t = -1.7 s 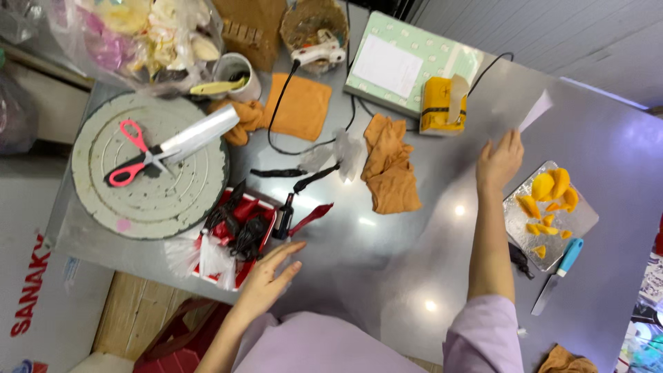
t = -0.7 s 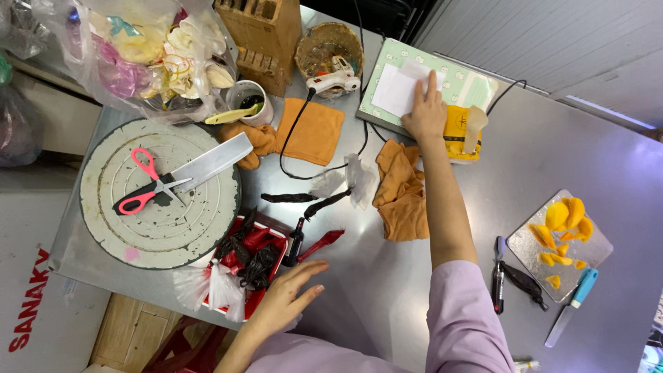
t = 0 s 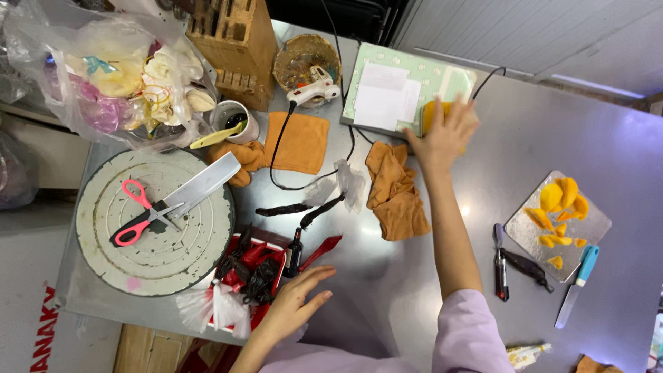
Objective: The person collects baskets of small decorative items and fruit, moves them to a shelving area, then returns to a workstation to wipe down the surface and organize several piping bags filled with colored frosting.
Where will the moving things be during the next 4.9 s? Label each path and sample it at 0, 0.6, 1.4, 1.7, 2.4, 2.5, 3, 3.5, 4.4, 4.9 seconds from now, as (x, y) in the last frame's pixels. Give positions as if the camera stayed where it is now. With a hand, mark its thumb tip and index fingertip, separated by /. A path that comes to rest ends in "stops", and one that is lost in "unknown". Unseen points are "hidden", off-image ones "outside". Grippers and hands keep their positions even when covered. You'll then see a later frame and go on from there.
yellow packet with tape: (441, 120) (378, 86) hidden hidden hidden hidden hidden hidden hidden hidden
thin red piping bag: (321, 251) (321, 251) (293, 245) (298, 251) stops
black piping bag: hidden hidden (235, 274) (235, 274) (269, 335) (276, 341) (290, 365) outside (296, 370) (296, 370)
black piping bag: hidden hidden (205, 253) (205, 253) (205, 253) (205, 253) (205, 253) (205, 253) (279, 338) (303, 327)
left hand: (331, 294)/(334, 271) (320, 313)/(324, 287) (170, 368)/(169, 352) (177, 359)/(171, 346) (235, 371)/(240, 362) outside/(250, 370) outside outside/(253, 369) (257, 368)/(261, 346) (264, 366)/(269, 359)
right hand: (405, 132)/(440, 99) (371, 137)/(385, 96) (285, 246)/(298, 235) (259, 270)/(281, 268) (235, 365)/(220, 337) (241, 368)/(223, 346) outside/(236, 357) outside/(270, 362) (270, 342)/(264, 301) (265, 346)/(248, 327)

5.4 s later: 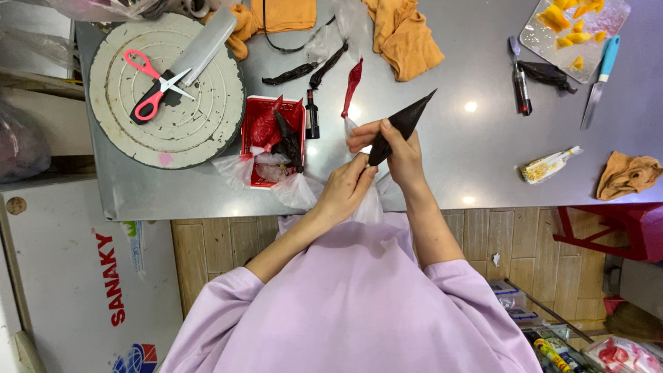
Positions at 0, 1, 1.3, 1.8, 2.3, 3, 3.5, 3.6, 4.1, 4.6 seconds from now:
thin red piping bag: (352, 86) (352, 86) (352, 86) (352, 86) (352, 86) (346, 110) (350, 123) stops
black piping bag: (394, 138) (391, 135) (382, 116) (374, 120) (370, 116) (378, 117) stops
black piping bag: (400, 125) (452, 133) stops
black piping bag: (287, 137) (287, 137) (290, 127) (353, 128) (406, 129) stops
pair of full red piping bags: (265, 128) (265, 128) (265, 128) (265, 128) (266, 138) (274, 130) (173, 162) (178, 166) (208, 169) (229, 166)
wide black piping bag: hidden hidden hidden hidden hidden (249, 146) (249, 146) (249, 146) (251, 145) (315, 131)
left hand: (373, 171)/(370, 171) (266, 147)/(260, 140) (297, 130)/(276, 130) (311, 151)/(297, 135) (279, 186)/(264, 183) (273, 146)/(257, 128) (191, 168)/(176, 136) (199, 173)/(182, 138) (219, 167)/(214, 151) (247, 164)/(236, 142)
right hand: (385, 122)/(362, 129) (391, 135)/(397, 122) (381, 132)/(391, 109) (383, 131)/(380, 123) (365, 143)/(367, 129) (343, 143)/(345, 116) (329, 154)/(326, 131) (298, 171)/(287, 148) (279, 172)/(267, 150) (335, 161)/(328, 136)

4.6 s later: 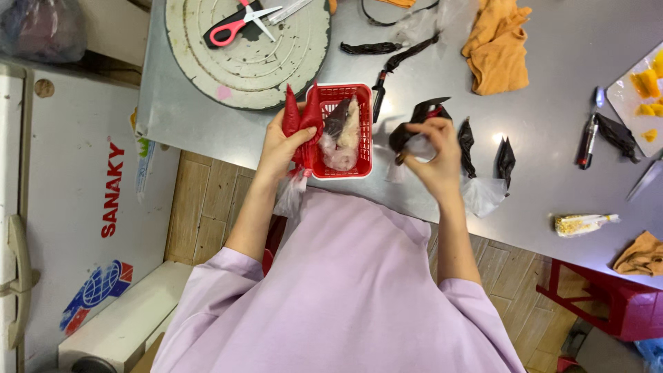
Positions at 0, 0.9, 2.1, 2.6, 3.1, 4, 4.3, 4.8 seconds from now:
red plastic basket: (340, 132) (351, 131) (344, 127) (345, 127) (353, 112) (362, 103) stops
thin red piping bag: (419, 121) (421, 114) (404, 122) stops
black piping bag: (504, 162) (504, 162) (504, 162) (504, 162) (504, 162) (504, 162) (511, 165) (517, 172)
black piping bag: (466, 145) (466, 145) (466, 145) (466, 145) (466, 145) (466, 145) (487, 141) (493, 148)
pair of thin black piping bags: (391, 51) (391, 51) (391, 51) (383, 54) (473, 11) (462, 158) (484, 139) (477, 143)
pair of full red piping bags: (302, 126) (346, 109) stops
wide black piping bag: (416, 122) (370, 117) stops
black piping bag: (616, 136) (616, 136) (616, 136) (616, 136) (616, 136) (616, 136) (616, 136) (598, 130)
miniature dark wine bottle: (378, 98) (378, 98) (413, 70) (420, 50) stops
clear bag of gold sprinkles: (582, 224) (582, 224) (582, 224) (582, 224) (582, 224) (582, 224) (598, 228) (584, 219)
left hand: (314, 130)/(308, 103) (324, 127)/(318, 100) (319, 124)/(314, 99) (322, 122)/(315, 95) (331, 106)/(328, 80) (464, 217)/(506, 195) (488, 195)/(526, 187) (472, 172)/(501, 163)
right hand: (404, 156)/(408, 129) (413, 129)/(430, 114) (413, 102)/(413, 97) (389, 49)/(387, 41) (478, 36)/(494, 18) (573, 203)/(585, 198) (570, 228)/(608, 227) (630, 161)/(654, 140)

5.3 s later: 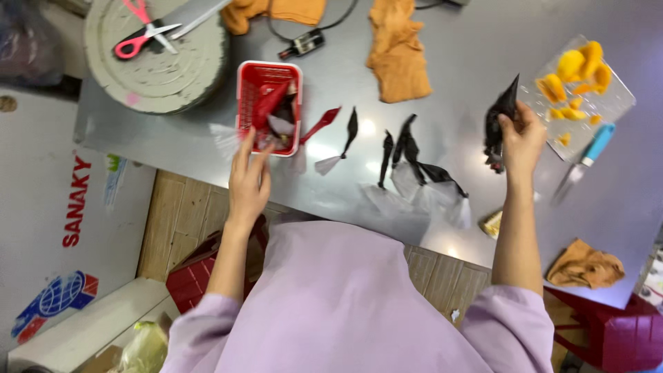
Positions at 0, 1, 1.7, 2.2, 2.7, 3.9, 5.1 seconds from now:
red plastic basket: (269, 108) (260, 107) (286, 96) (293, 97) (297, 58) stops
black piping bag: (351, 130) (351, 130) (351, 130) (350, 124) (355, 119) (367, 176) (387, 163)
black piping bag: (501, 116) (251, 108) (273, 81) (291, 57) stops
left hand: (265, 166)/(270, 146) (222, 113)/(216, 90) (297, 121)/(293, 68) (284, 145)/(292, 86) (287, 96)/(302, 36) (348, 144)/(348, 144) (349, 156)/(345, 156)
right hand: (498, 118)/(508, 99) (253, 118)/(248, 98) (264, 156)/(281, 132) (338, 149)/(342, 134) (368, 148)/(372, 134) (374, 186)/(360, 165) (477, 159)/(429, 176)

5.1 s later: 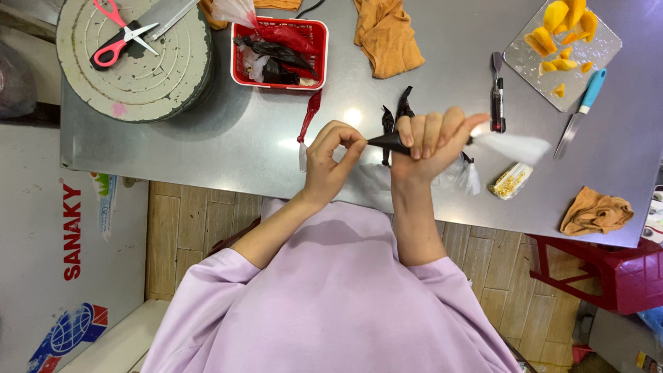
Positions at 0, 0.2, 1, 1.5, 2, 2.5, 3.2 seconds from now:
black piping bag: (402, 142) (396, 151) (343, 148) (354, 142) (346, 131) (346, 143) (374, 124)
black piping bag: (441, 145) (441, 145) (441, 145) (441, 145) (441, 145) (464, 121) (480, 120)
black piping bag: (414, 128) (414, 128) (414, 128) (414, 128) (414, 128) (414, 128) (384, 128)
left hand: (363, 142)/(358, 143) (367, 144)/(363, 142) (346, 165)/(343, 149) (358, 166)/(347, 152) (328, 141)/(327, 142) (341, 142)/(334, 127) (374, 143)/(375, 128)
right hand: (490, 123)/(446, 148) (483, 148)/(433, 162) (372, 115)/(347, 138) (372, 113)/(355, 132) (386, 141)/(402, 108) (470, 127)/(477, 121) (387, 142)/(397, 123)

